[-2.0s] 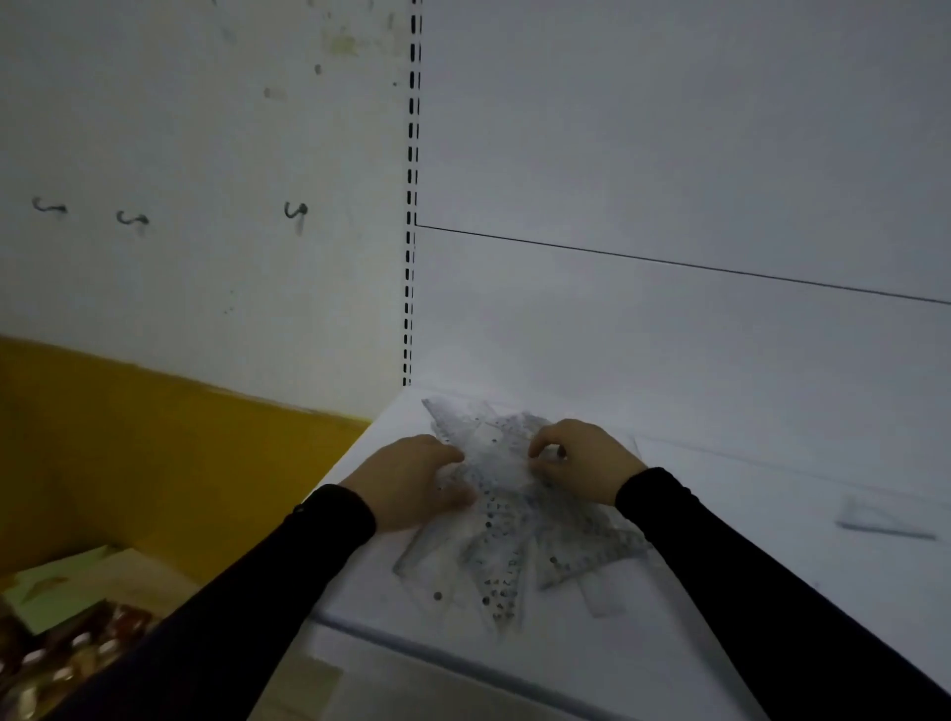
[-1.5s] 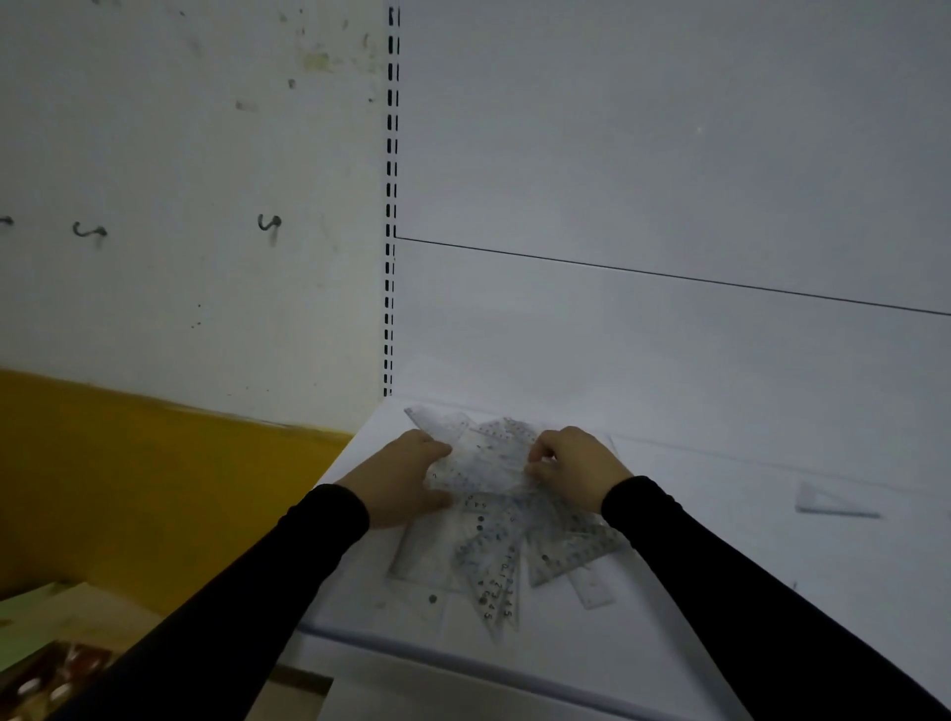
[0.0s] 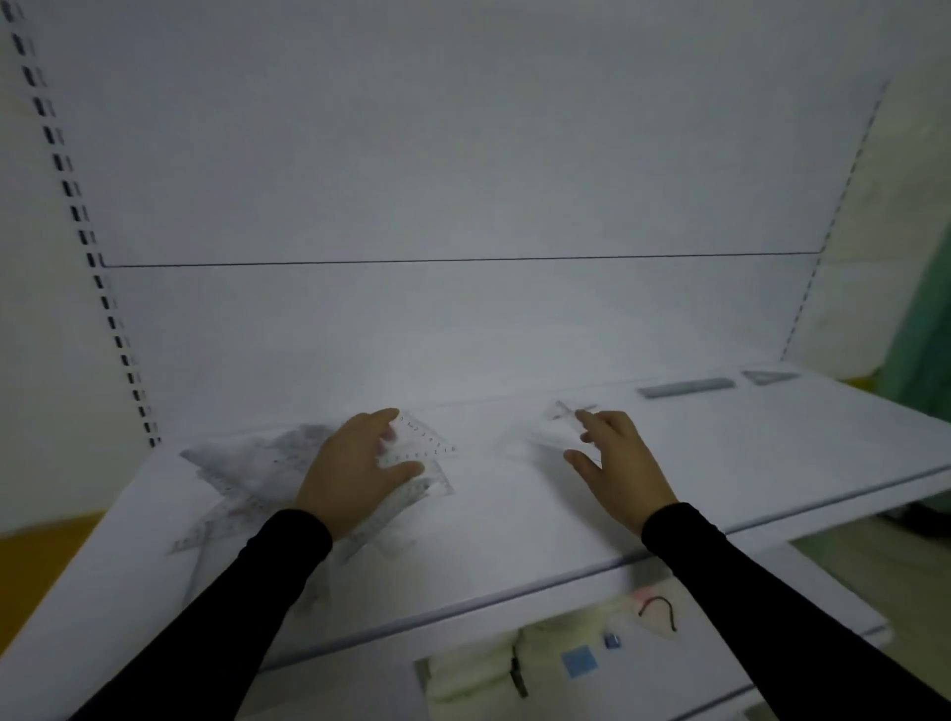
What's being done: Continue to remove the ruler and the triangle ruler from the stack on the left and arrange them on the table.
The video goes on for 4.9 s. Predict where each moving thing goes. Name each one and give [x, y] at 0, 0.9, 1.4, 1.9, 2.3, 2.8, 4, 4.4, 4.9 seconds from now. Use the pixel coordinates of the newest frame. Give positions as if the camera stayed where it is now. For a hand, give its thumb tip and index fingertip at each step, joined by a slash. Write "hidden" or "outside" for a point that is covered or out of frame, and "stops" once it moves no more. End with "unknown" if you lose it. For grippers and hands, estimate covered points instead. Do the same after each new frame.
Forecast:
small clear triangle ruler: [418, 442] [591, 410] [575, 403] [567, 407] stops
long clear triangle ruler: [547, 431] [731, 423] [705, 387] [768, 366] [784, 369] [795, 369] hidden hidden hidden
left hand: [421, 457]/[397, 407] [611, 424]/[574, 405] [605, 407]/[558, 396] [709, 383]/[671, 366] [811, 401]/[717, 397] [785, 409]/[720, 394] [556, 553]/[427, 539] [419, 528]/[304, 514] [284, 461]/[241, 449]
right hand: [570, 453]/[577, 412] [763, 437]/[757, 405] [722, 398]/[713, 374] [778, 373]/[764, 357] [787, 373]/[770, 363] [790, 367]/[774, 357] [617, 479]/[526, 445] [419, 464]/[391, 434] [383, 426]/[364, 399]

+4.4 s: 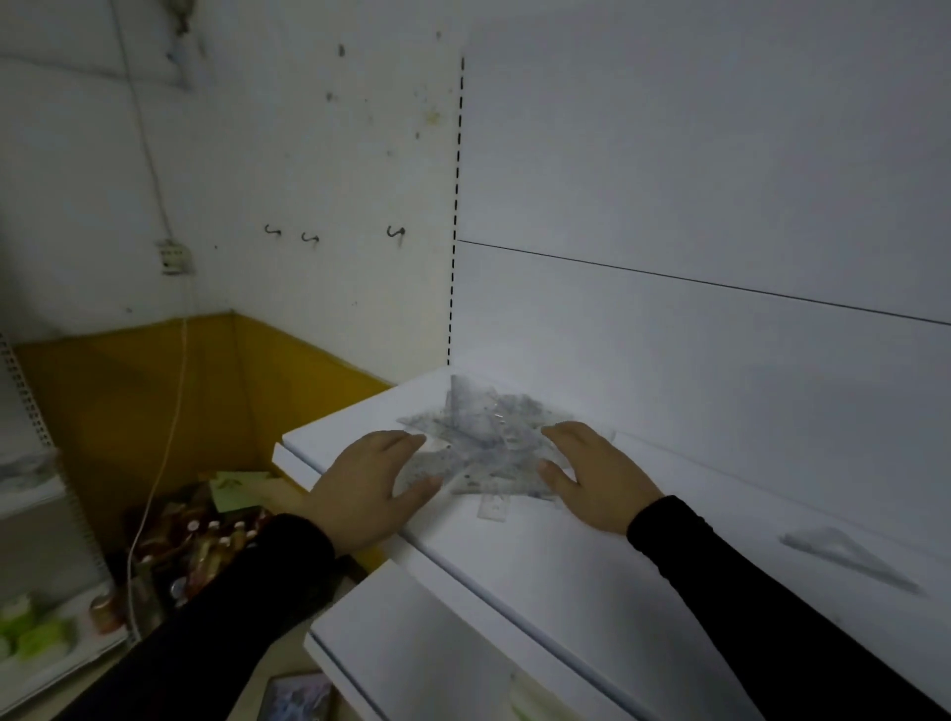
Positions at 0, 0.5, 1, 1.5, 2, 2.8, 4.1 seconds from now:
clear straight ruler: hidden hidden [446, 375] [461, 373] [484, 333] [465, 369] [543, 402]
long clear triangle ruler: hidden hidden hidden hidden [525, 423] [528, 424] [644, 446]
left hand: [449, 476]/[428, 429] [470, 402]/[460, 382] [474, 398]/[449, 406] [463, 395]/[455, 396] [472, 365]/[482, 353] [460, 379]/[461, 367] [529, 408]/[538, 395]
right hand: [541, 459]/[543, 423] [559, 421]/[562, 392] [534, 429]/[539, 421] [532, 423]/[536, 419] [537, 428]/[543, 424] [542, 440]/[547, 435] [659, 489]/[675, 497]

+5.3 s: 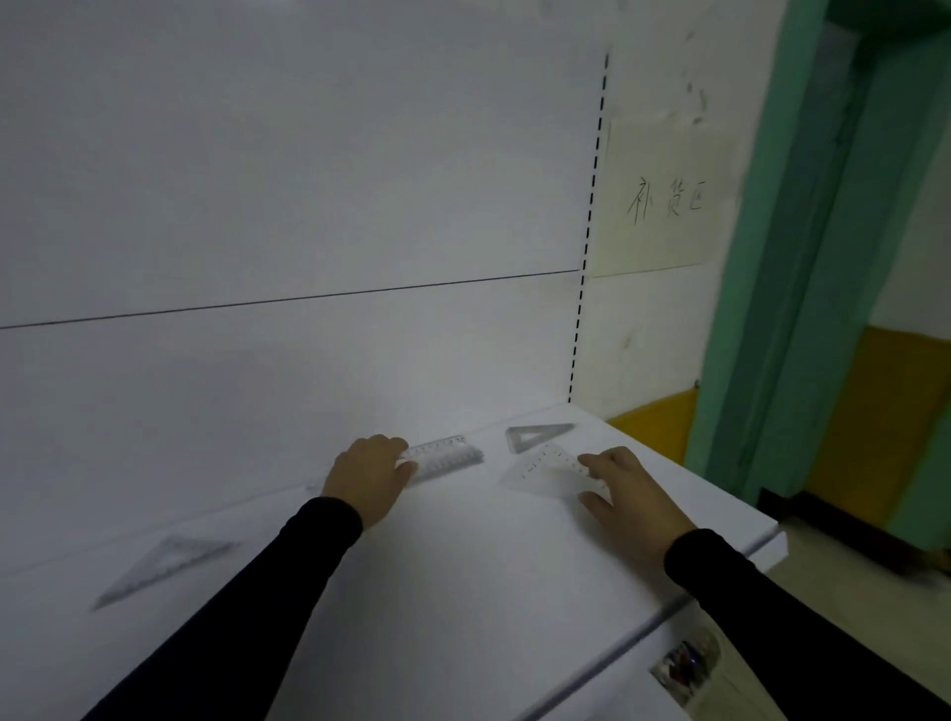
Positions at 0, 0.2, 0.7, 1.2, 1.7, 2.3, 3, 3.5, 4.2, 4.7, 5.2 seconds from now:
clear straight ruler: [413, 453] [425, 460] [419, 469] [402, 474] stops
long clear triangle ruler: [545, 471] [540, 456] [525, 419] [529, 434] stops
left hand: [413, 457]/[405, 451] [427, 456]/[411, 467] [440, 459]/[423, 444] [487, 493]/[423, 496] [504, 492]/[429, 489] [480, 494]/[417, 473] outside unknown
right hand: [581, 491]/[578, 454] [571, 468]/[568, 436] [549, 424]/[536, 403] [558, 429]/[569, 426] [547, 436]/[571, 429] [545, 434]/[514, 409] [285, 643]/[226, 560] outside outside outside outside

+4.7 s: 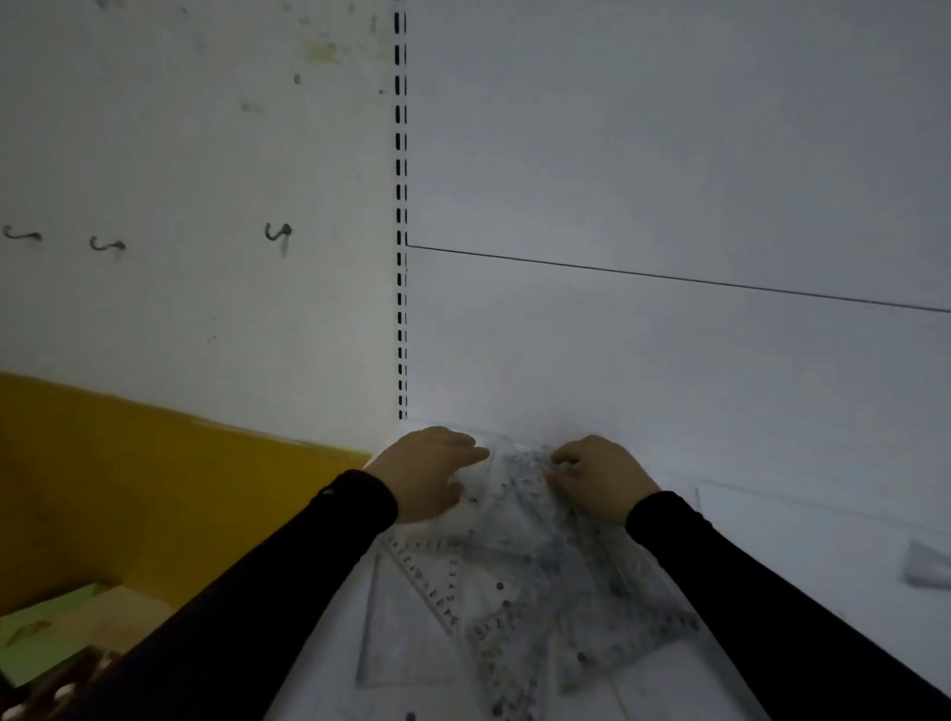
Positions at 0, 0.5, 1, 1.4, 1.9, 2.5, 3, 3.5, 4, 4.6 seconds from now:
clear straight ruler: hidden [496, 461] [481, 464] [465, 455] [535, 455] [853, 552] outside outside outside outside
long clear triangle ruler: hidden [548, 471] [557, 467] [545, 433] [671, 476] outside outside outside outside outside
left hand: [468, 476]/[491, 438] [466, 488]/[490, 465] [464, 488]/[477, 456] [437, 471]/[450, 437] [502, 462]/[508, 428] [881, 594]/[867, 545] outside outside outside outside
right hand: [555, 467]/[555, 461] [547, 473]/[583, 485] [548, 481]/[586, 480] [576, 439]/[560, 435] [653, 495]/[678, 473] outside outside outside outside outside

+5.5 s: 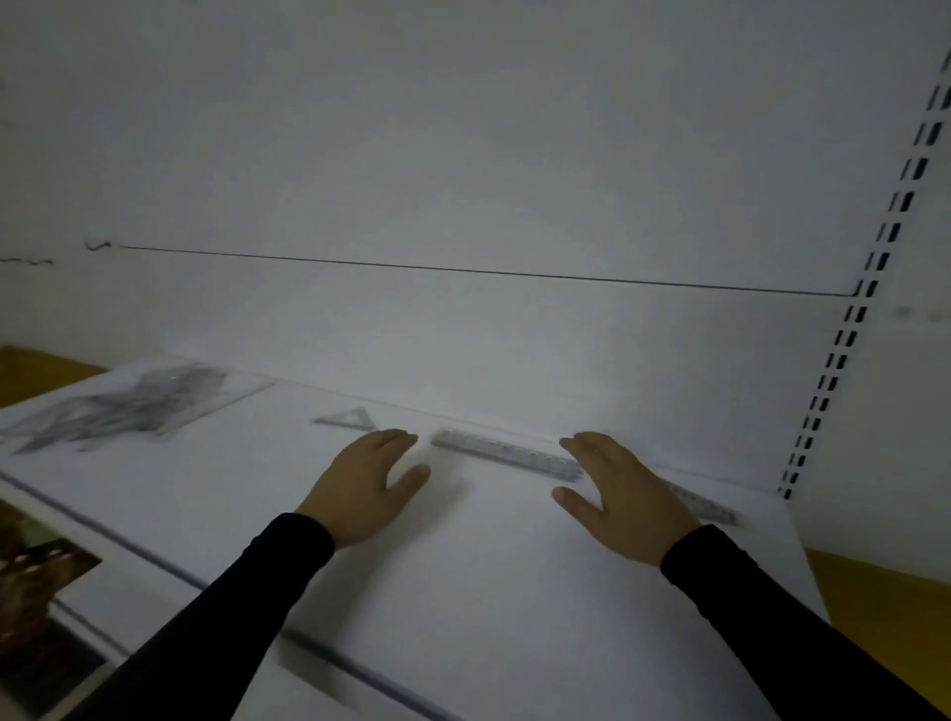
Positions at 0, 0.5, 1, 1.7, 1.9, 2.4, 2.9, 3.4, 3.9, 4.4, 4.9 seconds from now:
small clear triangle ruler: hidden hidden hidden [60, 396] [60, 396] [60, 396] [60, 396] [64, 380] [61, 386] [58, 376] [107, 388]
clear straight ruler: hidden hidden hidden hidden hidden hidden hidden [157, 371] [150, 371] [127, 346] [189, 375]
left hand: [426, 469]/[415, 429] [143, 484]/[152, 450] outside [33, 408]/[42, 390] [57, 405]/[71, 383] [72, 401]/[106, 382] [65, 397]/[107, 374] [64, 393]/[108, 361] [66, 397]/[90, 366] [64, 385]/[83, 355] [109, 397]/[137, 362]
right hand: [559, 485]/[562, 438] [321, 476]/[352, 422] [100, 446]/[125, 405] [99, 393]/[125, 375] [98, 396]/[130, 383] [153, 388]/[176, 398] [158, 388]/[152, 389] [162, 385]/[173, 383] [162, 376]/[171, 382] [123, 359]/[155, 350] [174, 398]/[205, 383]

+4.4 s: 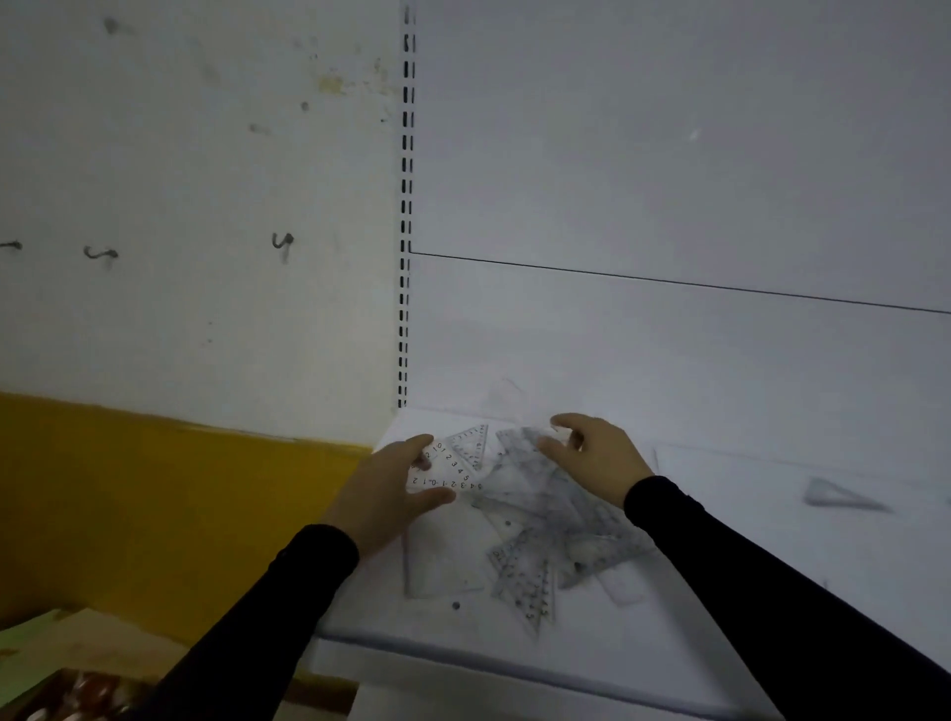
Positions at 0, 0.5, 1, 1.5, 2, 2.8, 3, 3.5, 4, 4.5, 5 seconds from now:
small clear triangle ruler: [440, 470] [638, 494] [903, 579] [916, 536] [875, 494] [841, 498] stops
clear straight ruler: [530, 413] [761, 465] outside outside outside outside outside outside outside outside hidden
left hand: [455, 484]/[433, 426] [645, 508]/[622, 444] [924, 601]/[862, 526] [943, 559]/[874, 498] [907, 509]/[834, 492] outside outside outside outside outside/[890, 592] outside/[623, 707]
right hand: [541, 434]/[549, 416] [795, 506]/[801, 477] outside outside outside outside outside outside outside outside [821, 699]/[748, 582]

